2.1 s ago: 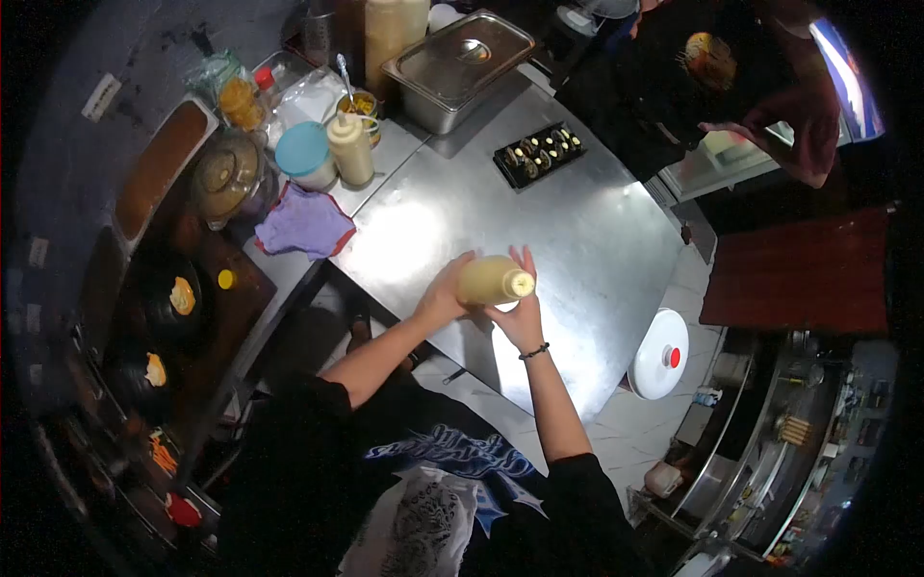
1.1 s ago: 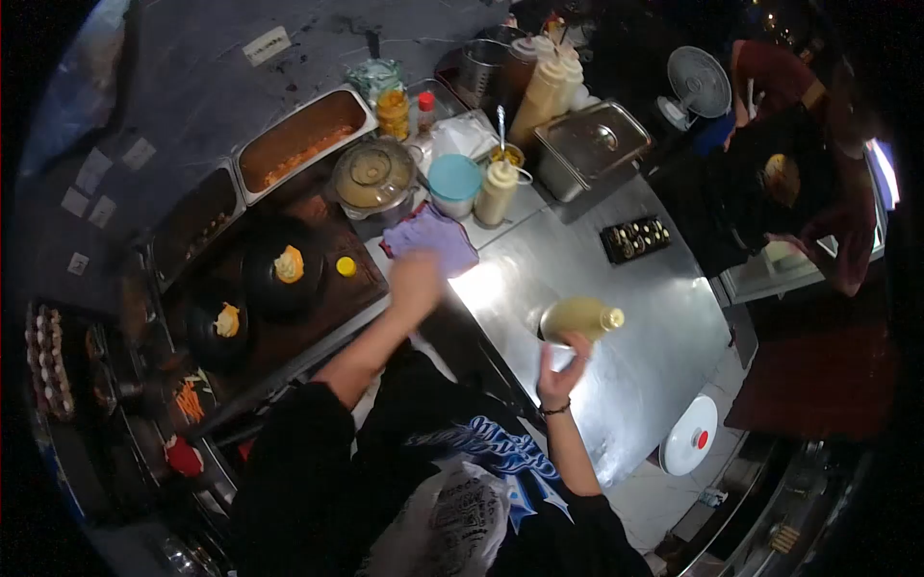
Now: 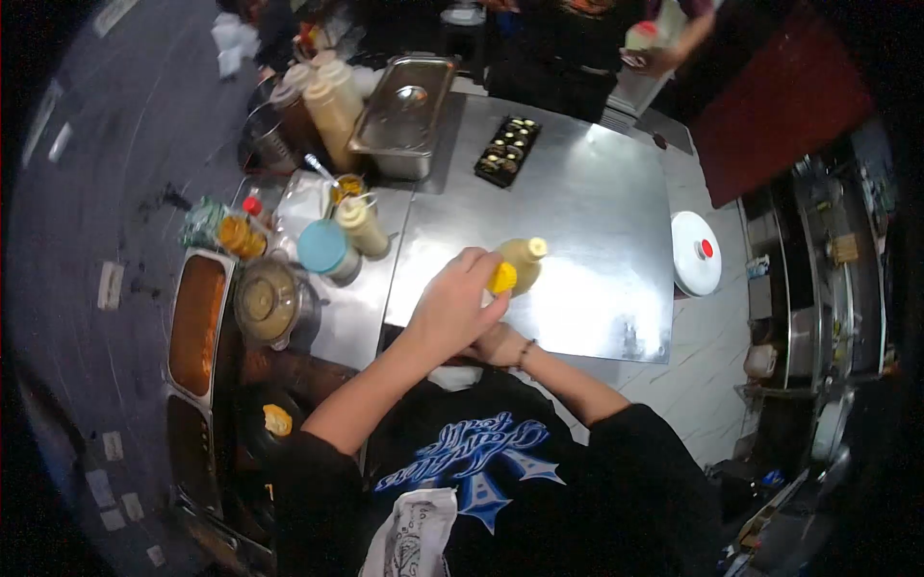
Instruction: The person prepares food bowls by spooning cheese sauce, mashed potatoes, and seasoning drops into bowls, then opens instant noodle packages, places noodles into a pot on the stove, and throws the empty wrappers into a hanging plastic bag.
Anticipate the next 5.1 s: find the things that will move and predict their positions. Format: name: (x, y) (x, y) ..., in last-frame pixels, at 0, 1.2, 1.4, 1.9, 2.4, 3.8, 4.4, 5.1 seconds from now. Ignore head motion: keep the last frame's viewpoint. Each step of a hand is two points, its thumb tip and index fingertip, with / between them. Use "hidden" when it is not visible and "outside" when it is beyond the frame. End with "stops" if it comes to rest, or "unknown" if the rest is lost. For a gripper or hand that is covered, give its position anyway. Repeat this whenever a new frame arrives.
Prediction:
large mayonnaise bottle: (521, 261) (521, 261) (521, 261) (521, 261) hidden (433, 292) (436, 300) (479, 311)
yellow bottle cap: (501, 278) (560, 246) (558, 244) (557, 245) hidden (381, 300) (391, 314) (431, 293)
purple and red cloth: hidden (591, 288) (589, 282) (597, 274) (529, 232) (458, 265) (477, 270) (510, 298)
left hand: (502, 290)/(497, 258) (562, 269)/(583, 217) (558, 263)/(577, 203) (570, 278)/(562, 194) (538, 279)/(524, 250) (397, 277)/(400, 275) (401, 294)/(400, 290) (456, 290)/(441, 269)
right hand: (459, 347)/(462, 334) (605, 299)/(600, 291) (602, 293)/(597, 286) (602, 279)/(599, 271) (542, 253)/(535, 228) (470, 274)/(465, 255) (487, 267)/(484, 254) (520, 284)/(516, 288)

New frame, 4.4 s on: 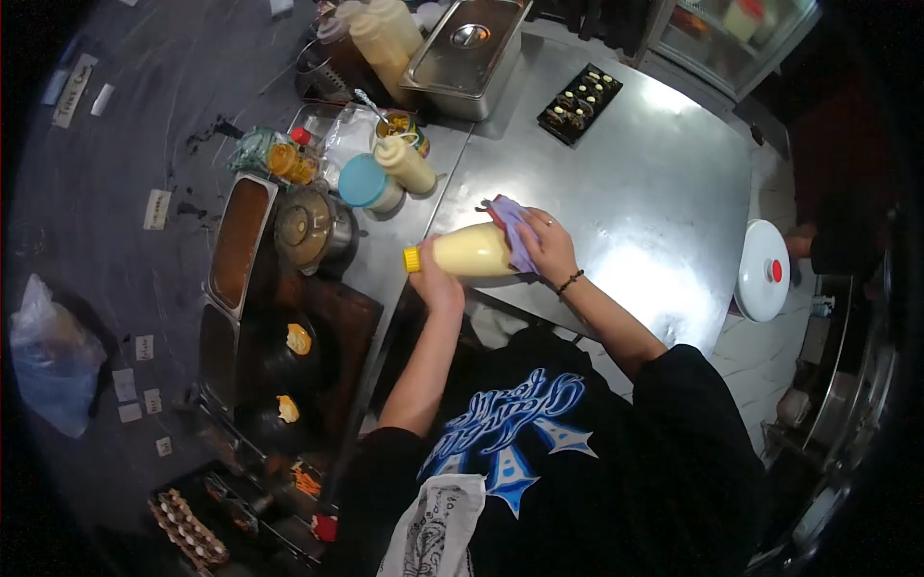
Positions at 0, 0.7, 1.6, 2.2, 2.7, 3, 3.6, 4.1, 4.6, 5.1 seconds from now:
large mayonnaise bottle: (471, 251) (506, 275) (280, 100) (295, 114) stops
yellow bottle cap: (413, 260) (448, 249) (240, 89) (267, 96) stops
purple and red cloth: (511, 231) (543, 266) (551, 249) (530, 212) (545, 233) (447, 257) (352, 266) stops
round glass lid: (305, 226) (305, 226) (305, 226) (305, 226) (305, 226) (305, 226) (292, 235) (240, 323) (252, 409) (252, 446)
left hand: (426, 241)/(428, 237) (473, 250)/(462, 225) (255, 75)/(242, 78) (444, 183)/(439, 156) (547, 234)/(541, 225) (434, 244)/(435, 256) (316, 261)/(297, 240) (248, 341)/(229, 317) (269, 434)/(264, 428) (275, 472)/(261, 460)
right hand: (521, 230)/(522, 214) (556, 255)/(554, 257) (571, 241)/(562, 240) (557, 235)/(587, 205) (614, 318)/(640, 286) (569, 303)/(582, 262) (355, 235)/(354, 212) (316, 230)/(320, 217) (289, 231)/(294, 228) (306, 213)/(310, 216)

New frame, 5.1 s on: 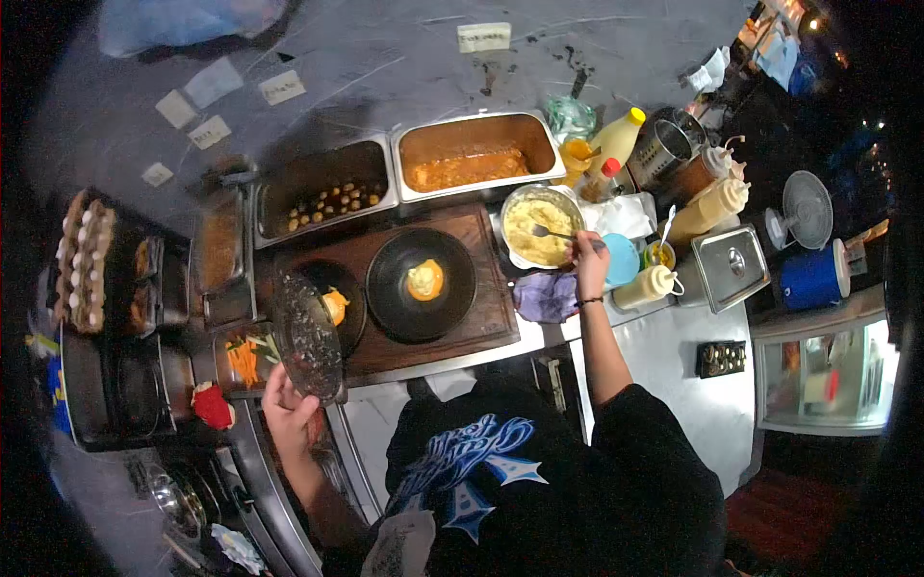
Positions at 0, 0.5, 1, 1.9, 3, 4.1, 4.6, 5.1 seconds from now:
round glass lid: (308, 338) (271, 329) (298, 309) (283, 318) (306, 288) (542, 221) stops
metal fork: (554, 234) (453, 268) (550, 230) (573, 229) (460, 270) hidden hidden hidden
small red-capped seasoning bottle: (602, 179) (602, 179) (602, 179) (602, 179) (602, 179) (611, 173) (520, 256) (404, 308)
left hand: (320, 397)/(295, 355) (272, 385)/(253, 348) (296, 362)/(276, 325) (287, 366)/(267, 331) (311, 351)/(296, 306) (525, 308)/(525, 266) (520, 302)/(500, 257) (417, 358)/(395, 315)
right hand: (583, 231)/(577, 233) (487, 286)/(484, 277) (584, 236)/(576, 238) (604, 232)/(596, 233) (481, 298)/(483, 287) (623, 160)/(632, 157) (539, 238)/(549, 217) (405, 299)/(405, 276)

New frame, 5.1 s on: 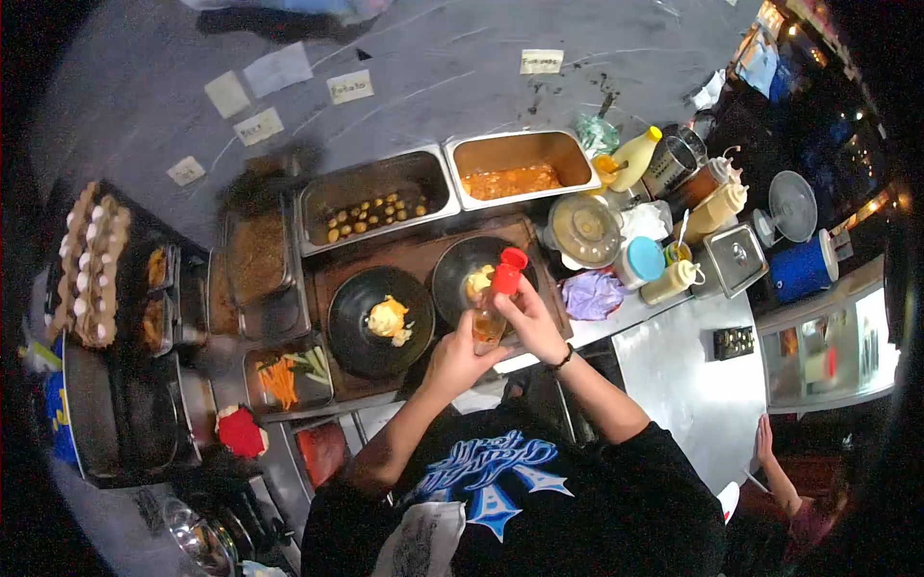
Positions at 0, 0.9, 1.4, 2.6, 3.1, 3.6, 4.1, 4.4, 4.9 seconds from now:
purple and red cloth: (592, 296) (592, 296) (592, 296) (592, 296) (592, 296) (592, 296) (582, 295) (598, 308) (618, 335)
small red-capped seasoning bottle: (495, 303) (486, 279) (513, 269) (380, 312) (647, 171) (620, 188) stops
left hand: (512, 349)/(482, 312) (346, 414)/(339, 389) (316, 420)/(304, 397) (331, 401)/(316, 385) (387, 343)/(366, 325) (520, 315)/(504, 294) (596, 303)/(594, 283) (626, 314)/(633, 289) (631, 322)/(639, 305)
right hand: (508, 291)/(498, 272) (505, 274)/(514, 273) (504, 281)/(510, 257) (384, 314)/(379, 280) (640, 167)/(668, 144) (622, 184)/(635, 170) (602, 290)/(608, 281) (611, 309)/(617, 309) (633, 334)/(626, 317)

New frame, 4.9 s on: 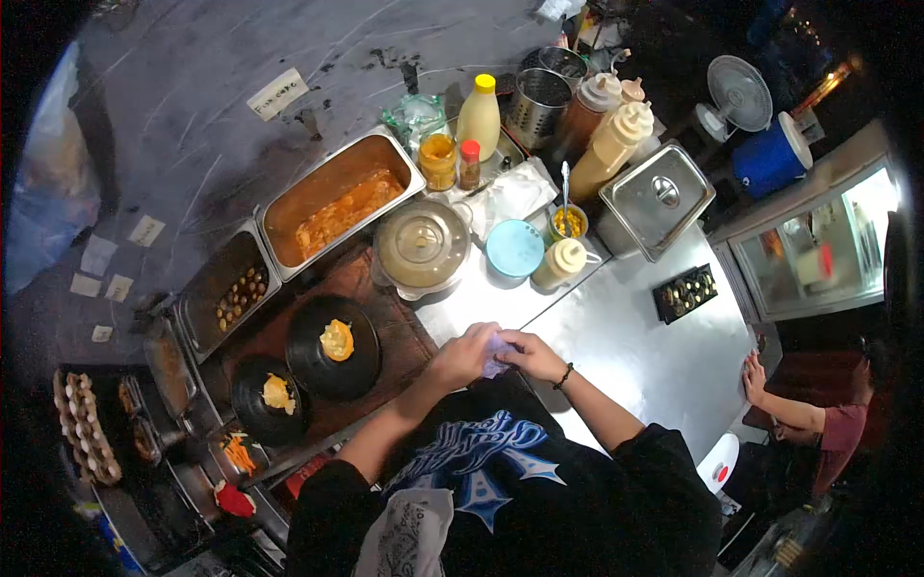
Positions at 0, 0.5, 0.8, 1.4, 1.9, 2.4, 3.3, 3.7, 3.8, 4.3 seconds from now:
purple and red cloth: (495, 353) (470, 316) (473, 317) (456, 324) (456, 324) (456, 324) (456, 324) (456, 324) (456, 324) hidden
left hand: (492, 349)/(499, 325) (452, 347)/(463, 309) (444, 374)/(440, 352) (373, 462)/(358, 452) outside outside outside outside outside outside
right hand: (502, 359)/(490, 340) (491, 333)/(499, 304) (466, 331)/(465, 306) (411, 382)/(408, 356) outside outside outside outside outside unknown

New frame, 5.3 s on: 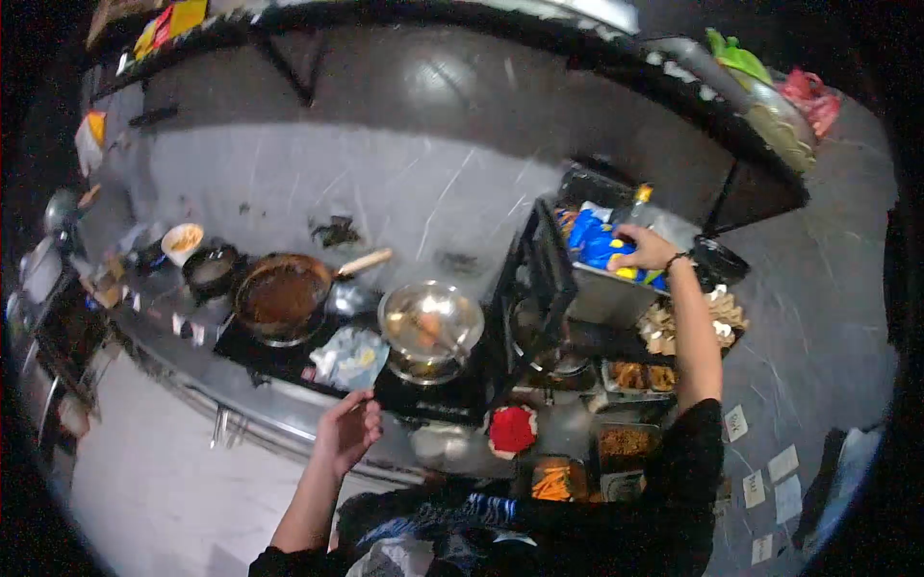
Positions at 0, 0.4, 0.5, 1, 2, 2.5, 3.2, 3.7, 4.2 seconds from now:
blue instant noodle packet: (603, 247) (619, 230) (639, 213) (354, 440) (95, 457) (64, 389) (58, 349) (49, 330) hidden
blue instant noodle packet: hidden (642, 246) (659, 232) (358, 420) (94, 397) (141, 343) (151, 295) (55, 265) hidden
left hand: (355, 392)/(369, 394) (351, 376)/(362, 378) (360, 381)/(369, 381) (353, 490)/(337, 420) (93, 462)/(96, 466) (60, 389)/(65, 394) (52, 352)/(54, 349) (45, 335)/(48, 332) unknown
right hand: (615, 266)/(620, 236) (652, 213)/(654, 204) (684, 199)/(683, 182) (377, 407)/(370, 400) (125, 401)/(129, 402) (162, 350)/(163, 358) (155, 300)/(159, 310) (47, 312)/(51, 310) unknown

